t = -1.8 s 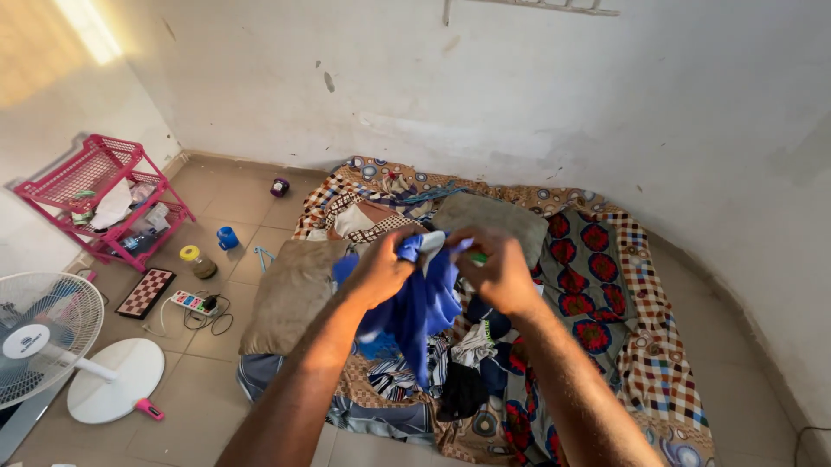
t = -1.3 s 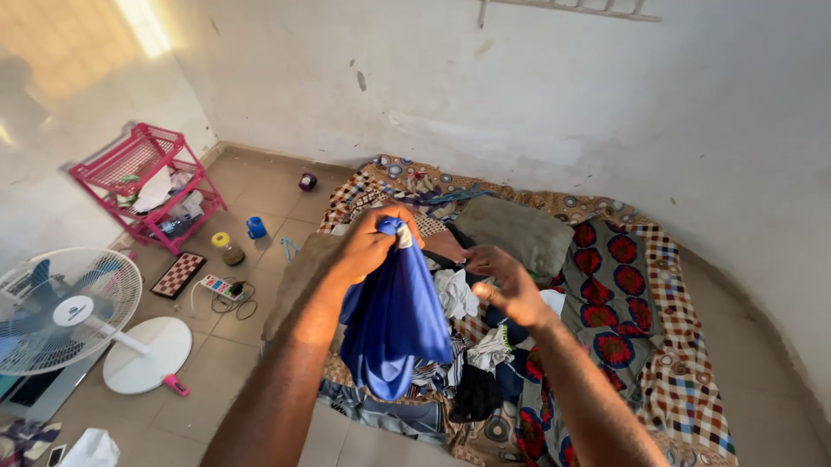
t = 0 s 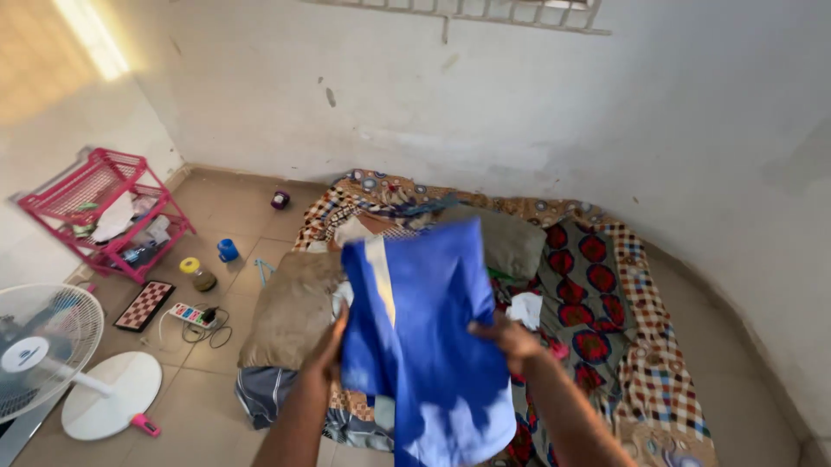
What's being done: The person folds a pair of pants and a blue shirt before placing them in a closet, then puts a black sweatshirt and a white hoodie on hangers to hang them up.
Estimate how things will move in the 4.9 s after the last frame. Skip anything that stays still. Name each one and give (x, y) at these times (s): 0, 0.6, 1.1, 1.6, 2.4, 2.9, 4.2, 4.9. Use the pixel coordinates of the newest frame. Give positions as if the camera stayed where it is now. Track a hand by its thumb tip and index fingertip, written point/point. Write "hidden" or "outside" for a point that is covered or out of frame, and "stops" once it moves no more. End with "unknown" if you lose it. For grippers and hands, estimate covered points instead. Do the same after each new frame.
blue garment with white stripe: (426, 340) (435, 322) (455, 311) (428, 304) (526, 318) (601, 431) hidden hidden
left hand: (366, 307)/(370, 308) (398, 352)/(394, 308) (402, 297)/(388, 282) (415, 274)/(413, 274) (481, 278)/(486, 270) (583, 354)/(596, 378) unknown
right hand: (471, 315)/(467, 305) (472, 317)/(469, 305) (503, 268)/(504, 267) (470, 323)/(464, 294) (574, 318)/(545, 281) outside/(633, 450) unknown

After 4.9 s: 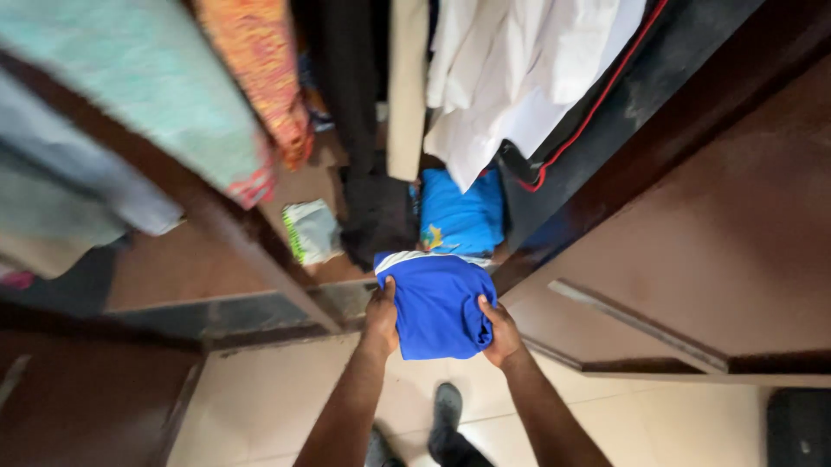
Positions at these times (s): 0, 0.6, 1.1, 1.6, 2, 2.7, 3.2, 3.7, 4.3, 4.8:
blue garment with white stripe: (439, 306) (474, 256) (477, 249) (477, 249) hidden hidden hidden hidden hidden hidden
left hand: (387, 277)/(397, 279) (447, 231)/(444, 229) (438, 286)/(453, 290) (542, 373)/(576, 393) outside unknown
right hand: (481, 296)/(464, 288) (513, 251)/(507, 250) (504, 292)/(486, 291) outside/(605, 459) outside unknown

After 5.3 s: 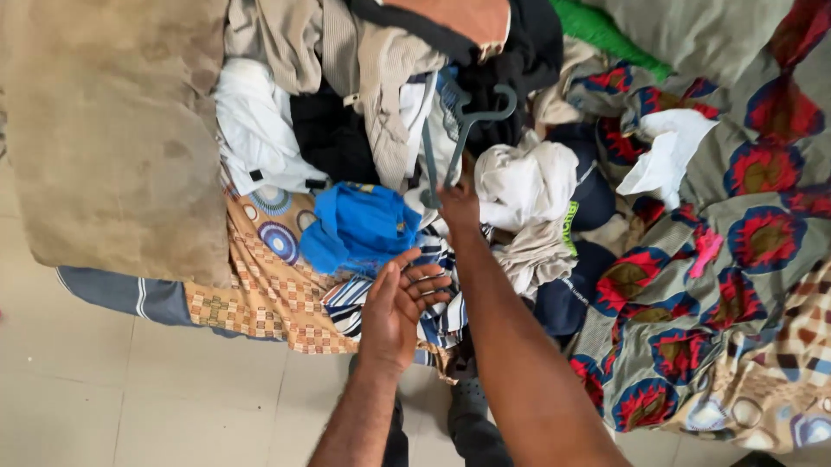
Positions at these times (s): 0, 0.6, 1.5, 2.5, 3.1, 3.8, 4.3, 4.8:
grey plastic hanger: (448, 136) (390, 218) (328, 326) (347, 331) (284, 322) (137, 264) (157, 304) (274, 284)
white hoodie with dark badge: (426, 130) (426, 130) (371, 184) (397, 355) (405, 233) (396, 223) (200, 240) (200, 240)
beige ribbed garment: (344, 58) (344, 58) (344, 58) (391, 164) (251, 153) (2, 192) stops
purple-grey shirt on red hanger: hidden hidden hidden hidden (327, 113) (192, 105) stops
light blue plastic hanger: hidden hidden hidden hidden hidden (448, 260) (265, 296) (265, 296)
left hand: (390, 266)/(416, 254) (330, 243)/(358, 240) (312, 260)/(327, 250) (345, 289)/(341, 272) (240, 255)/(269, 242) (97, 231)/(87, 194) (115, 298)/(130, 270) (207, 265)/(224, 251)
right hand: (439, 187)/(449, 180) (375, 297)/(382, 301) (395, 204)/(389, 169) (445, 232)/(433, 233) (313, 288)/(321, 232) (391, 219)/(400, 205) (379, 248)/(382, 232) (394, 271)/(393, 243)

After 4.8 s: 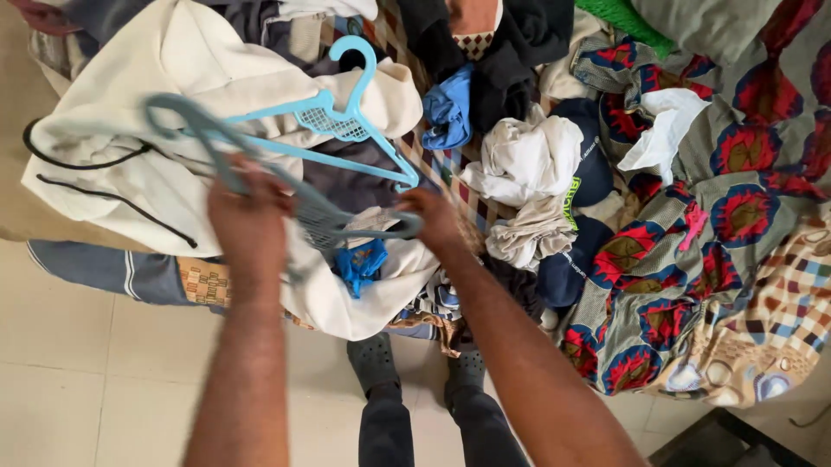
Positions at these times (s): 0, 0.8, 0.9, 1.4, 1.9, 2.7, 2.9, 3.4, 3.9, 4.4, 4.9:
white T-shirt: (528, 160) (455, 310) (478, 296) (718, 383) hidden hidden hidden hidden hidden hidden hidden
grey plastic hanger: (296, 197) (460, 420) (417, 329) (255, 350) hidden hidden hidden hidden hidden hidden hidden
left hand: (246, 159)/(259, 153) (402, 244)/(415, 226) (401, 236)/(416, 221) (159, 306)/(171, 297) unknown
right hand: (401, 211)/(401, 188) (543, 348)/(527, 316) (571, 344)/(537, 307) outside unknown

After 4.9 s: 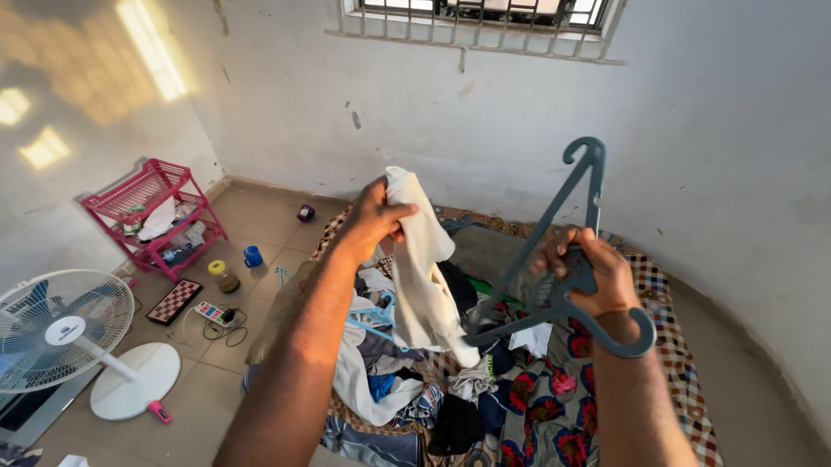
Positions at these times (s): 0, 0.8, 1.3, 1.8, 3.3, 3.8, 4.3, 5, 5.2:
white T-shirt: (422, 272) (439, 361) (428, 336) (410, 336) (448, 341) (401, 328) (344, 325) outside outside
grey plastic hanger: (569, 266) (466, 250) (528, 265) (499, 249) (446, 236) (424, 235) (316, 230) outside outside
left hand: (417, 207)/(413, 192) (441, 265)/(439, 245) (432, 236)/(425, 237) (453, 225)/(453, 224) (388, 213)/(363, 225) (343, 236)/(338, 230) (270, 243)/(254, 237) outside outside
right hand: (574, 240)/(563, 254) (457, 252)/(459, 246) (533, 240)/(512, 261) (541, 235)/(498, 267) (492, 240)/(482, 246) (452, 247)/(460, 232) (403, 235)/(403, 223) outside outside

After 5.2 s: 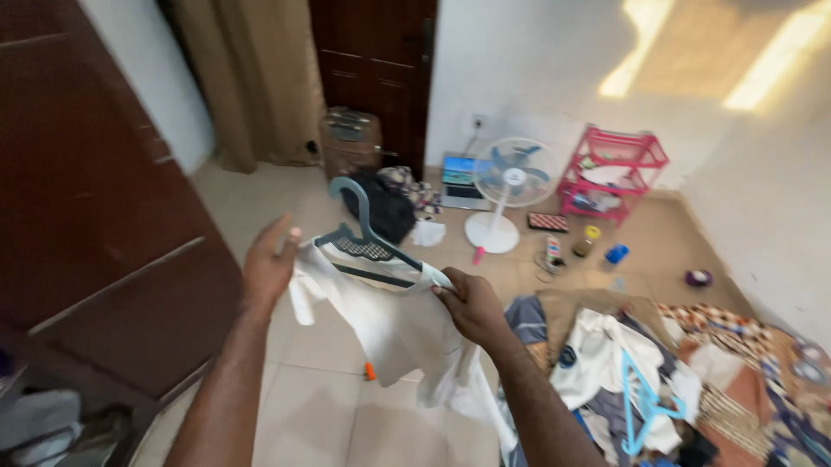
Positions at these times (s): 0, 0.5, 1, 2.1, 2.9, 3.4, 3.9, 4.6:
white T-shirt: (396, 324) (88, 325) outside outside hidden hidden outside outside
grey plastic hanger: (364, 248) outside outside outside hidden hidden hidden hidden
left hand: (302, 234)/(288, 217) outside outside unknown
right hand: (436, 290)/(440, 287) (122, 260)/(126, 250) outside outside unknown

